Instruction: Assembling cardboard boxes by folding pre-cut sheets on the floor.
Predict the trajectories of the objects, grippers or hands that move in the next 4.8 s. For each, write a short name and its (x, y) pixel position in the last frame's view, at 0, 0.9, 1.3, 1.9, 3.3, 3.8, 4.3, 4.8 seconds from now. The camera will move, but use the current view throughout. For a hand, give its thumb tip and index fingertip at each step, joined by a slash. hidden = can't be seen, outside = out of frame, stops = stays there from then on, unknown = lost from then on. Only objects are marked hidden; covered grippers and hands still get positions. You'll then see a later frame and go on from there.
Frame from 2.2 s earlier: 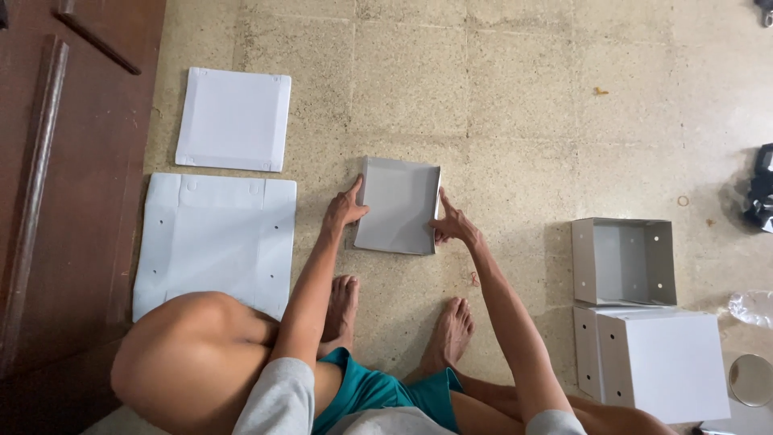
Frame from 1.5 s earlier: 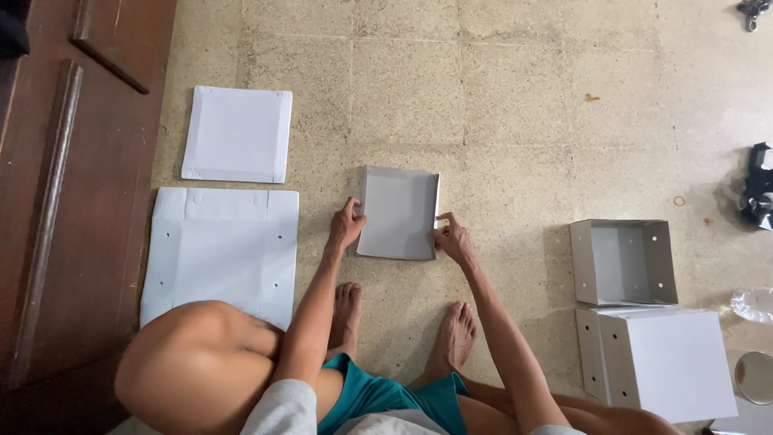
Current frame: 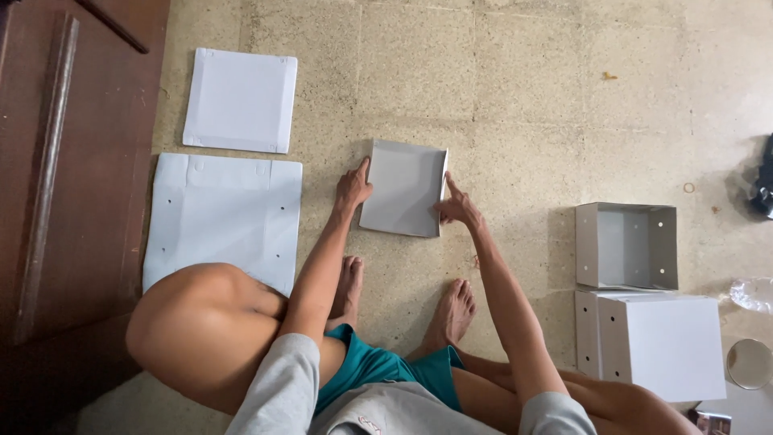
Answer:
shallow grey cardboard box lid: (403, 188) (407, 179) (405, 182) (410, 185) (409, 168) stops
left hand: (367, 184)/(365, 160) (369, 194)/(363, 176) (361, 200)/(358, 195) (359, 197)/(359, 199) (425, 226)/(431, 211) (427, 221)/(425, 222) stops
right hand: (436, 205)/(445, 173) (439, 207)/(444, 191) (440, 218)/(442, 201) (441, 226)/(444, 215) (445, 205)/(446, 201) (437, 211)/(443, 208) (441, 204)/(444, 206) (445, 201)/(447, 204)

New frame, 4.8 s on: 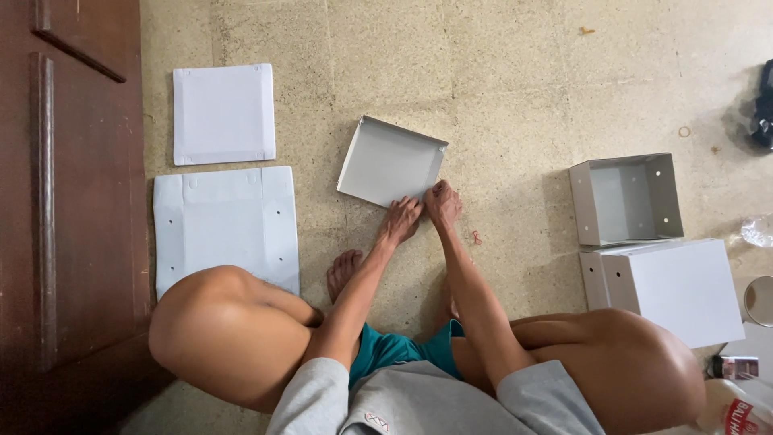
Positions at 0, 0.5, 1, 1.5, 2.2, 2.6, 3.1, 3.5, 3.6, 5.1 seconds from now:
right hand: (431, 191)/(435, 193) (434, 172)/(448, 147) (439, 150)/(439, 141) (443, 145)/(441, 147) (442, 145)/(439, 136) (439, 146)/(436, 136) (437, 149)/(431, 143) stops

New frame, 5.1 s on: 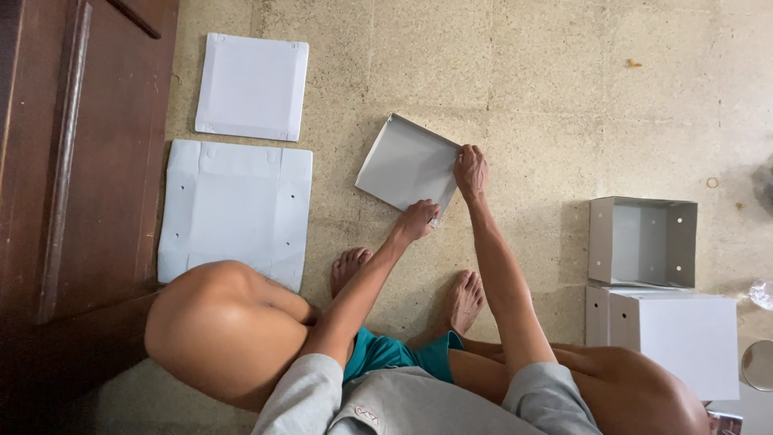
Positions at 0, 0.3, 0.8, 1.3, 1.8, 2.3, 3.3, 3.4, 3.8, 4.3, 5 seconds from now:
shallow grey cardboard box lid: (409, 168) (414, 166) (408, 162) (392, 160) (393, 158) (393, 158) (392, 160) (392, 161) (395, 164) (397, 169) (397, 171)
left hand: (426, 217)/(432, 216) (428, 213)/(438, 212) (434, 210)/(441, 201) (432, 204)/(430, 197) (429, 199)/(431, 191) (431, 199)/(431, 195) (431, 204)/(427, 203) (426, 205)/(424, 203) (421, 204)/(420, 204) stops
right hand: (461, 154)/(459, 153) (459, 169)/(470, 152) (449, 190)/(451, 189) (434, 199)/(431, 196) (437, 194)/(443, 189) (432, 198)/(439, 192) (428, 200)/(430, 199) (428, 201)/(429, 202) (430, 193)/(432, 196) (437, 191)/(448, 171) (442, 175)/(448, 157)

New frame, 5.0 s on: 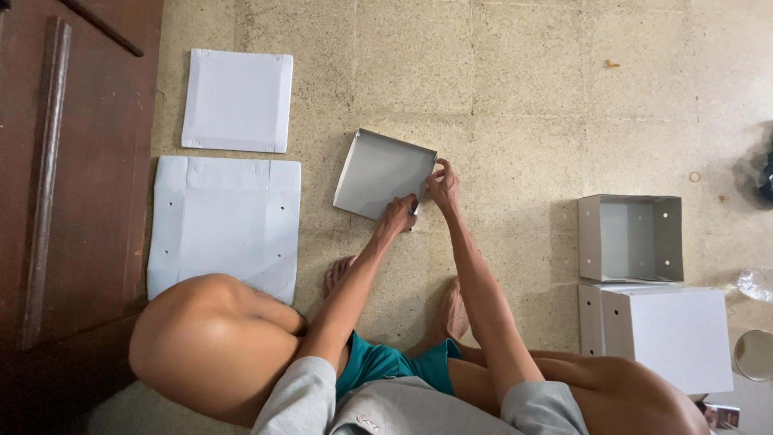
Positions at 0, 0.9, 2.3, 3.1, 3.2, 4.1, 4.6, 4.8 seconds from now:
left hand: (411, 215)/(413, 208) (416, 216)/(418, 193) (418, 216)/(418, 196) (417, 220)/(418, 191) stops
right hand: (429, 180)/(434, 162) (422, 185)/(431, 166) (419, 189)/(425, 186) (415, 195)/(423, 179) (414, 196)/(426, 171) (414, 210)/(420, 207) (423, 200)/(423, 186) (419, 186)/(427, 165)

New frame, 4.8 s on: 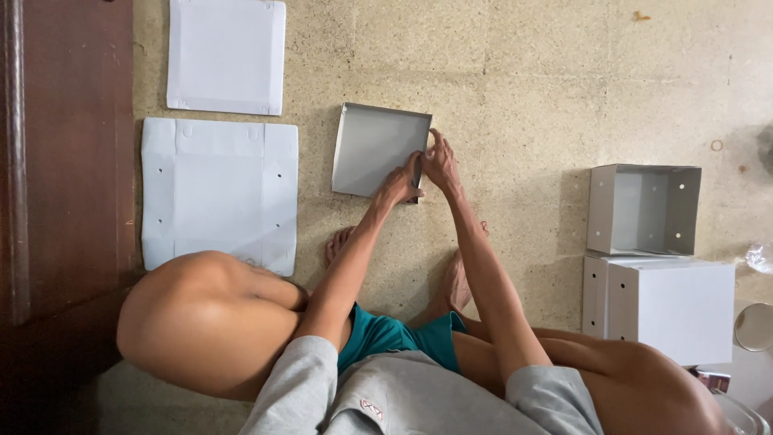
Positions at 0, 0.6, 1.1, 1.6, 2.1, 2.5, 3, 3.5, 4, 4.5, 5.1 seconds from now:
shallow grey cardboard box lid: (380, 152) (377, 166) (374, 173) (380, 174) (380, 175) (381, 175) (381, 178) (403, 147) (423, 140) (422, 146) (411, 140)
left hand: (421, 194)/(418, 152) (420, 150)/(415, 139) (419, 138)/(419, 138) (426, 145)/(427, 143) (425, 145)/(427, 143) (428, 145)/(429, 144) (434, 158)/(434, 148) (433, 192)/(440, 189) (433, 192)/(438, 185) (380, 175)/(386, 177) (383, 175)/(385, 177)
right hand: (420, 152)/(430, 129) (422, 161)/(428, 134) (422, 154)/(423, 139) (430, 141)/(427, 141) (430, 141)/(429, 143) (430, 141)/(429, 143) (435, 146)/(433, 149) (446, 183)/(444, 183) (453, 191)/(450, 181) (439, 200)/(431, 197) (443, 184)/(433, 185)

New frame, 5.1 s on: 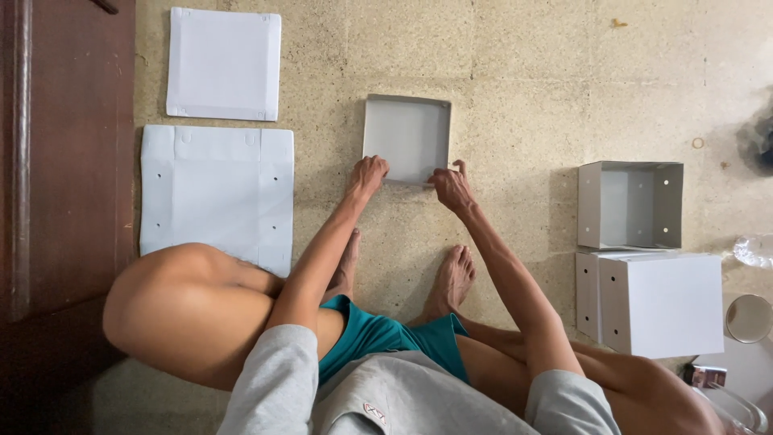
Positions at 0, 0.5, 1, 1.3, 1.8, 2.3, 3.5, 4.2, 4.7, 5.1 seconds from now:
shallow grey cardboard box lid: (406, 140) (392, 158) (399, 165) (401, 167) (414, 174) (408, 171) (423, 165) (405, 163) (403, 156) (408, 154)
left hand: (379, 175)/(382, 177) (371, 146)/(356, 124) (371, 155)/(364, 140) (359, 164)/(349, 144) (409, 213)/(398, 227) (371, 162)/(365, 149) (429, 199)/(409, 211) (364, 162)/(364, 158) (378, 184)/(359, 171) (378, 148)/(368, 139)
right hand: (439, 182)/(429, 184) (442, 158)/(447, 146) (437, 168)/(443, 146) (440, 190)/(451, 171) (454, 150)/(463, 132) (456, 157)/(477, 141) (458, 160)/(481, 147) (442, 167)/(445, 151) (461, 158)/(480, 140) (441, 171)/(457, 155)

